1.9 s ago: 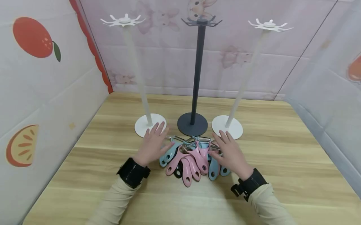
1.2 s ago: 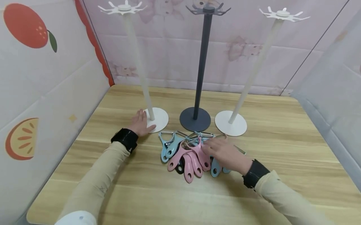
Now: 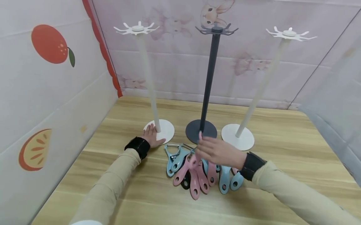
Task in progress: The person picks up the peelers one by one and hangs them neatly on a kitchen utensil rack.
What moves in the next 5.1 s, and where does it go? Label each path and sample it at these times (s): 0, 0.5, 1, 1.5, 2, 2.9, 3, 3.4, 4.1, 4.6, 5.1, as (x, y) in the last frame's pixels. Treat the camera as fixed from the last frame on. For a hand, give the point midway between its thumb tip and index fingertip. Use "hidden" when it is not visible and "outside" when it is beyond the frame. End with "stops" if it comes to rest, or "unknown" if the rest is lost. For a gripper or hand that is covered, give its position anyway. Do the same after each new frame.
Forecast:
pink peeler: (201, 142) (170, 96) (143, 53) (140, 53) stops
light blue peeler: (225, 179) (225, 179) (225, 179) (225, 179) (225, 179) (225, 179) (225, 179) (226, 177) (205, 141) (184, 105) (164, 63)
right hand: (197, 149) (168, 99) (142, 59) (142, 62) (173, 103) (220, 167) (220, 166) (221, 166) (204, 145) (181, 110) (161, 62)

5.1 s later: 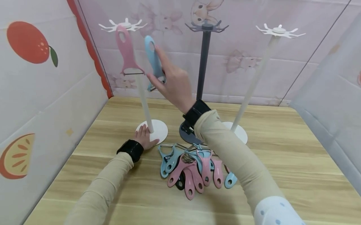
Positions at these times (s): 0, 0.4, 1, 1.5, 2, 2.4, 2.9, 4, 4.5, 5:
light blue peeler: (153, 61) (140, 48) (141, 51) stops
light blue peeler: (231, 180) (231, 180) (231, 180) (231, 180) (231, 180) (231, 180) (239, 177) (219, 141) (197, 106) (169, 56)
right hand: (150, 61) (137, 45) (146, 70) (178, 117) (211, 151) (234, 161) (235, 164) (209, 143) (188, 109) (165, 64)

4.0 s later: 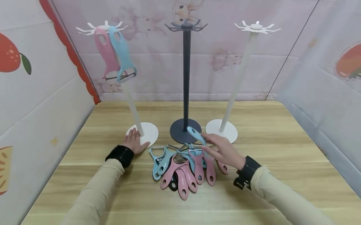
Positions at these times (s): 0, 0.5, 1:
light blue peeler: (199, 137) (175, 105) (148, 56)
right hand: (198, 141) (174, 109) (147, 65)

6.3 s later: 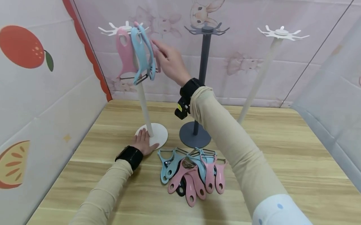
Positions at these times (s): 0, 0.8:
pink peeler: (153, 48) (149, 61)
right hand: (151, 45) (166, 94)

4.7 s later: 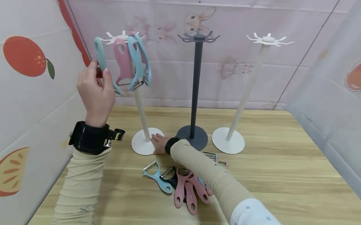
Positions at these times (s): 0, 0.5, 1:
pale teal peeler: (105, 65) (111, 66) (113, 65)
left hand: (101, 65) (109, 66) unknown

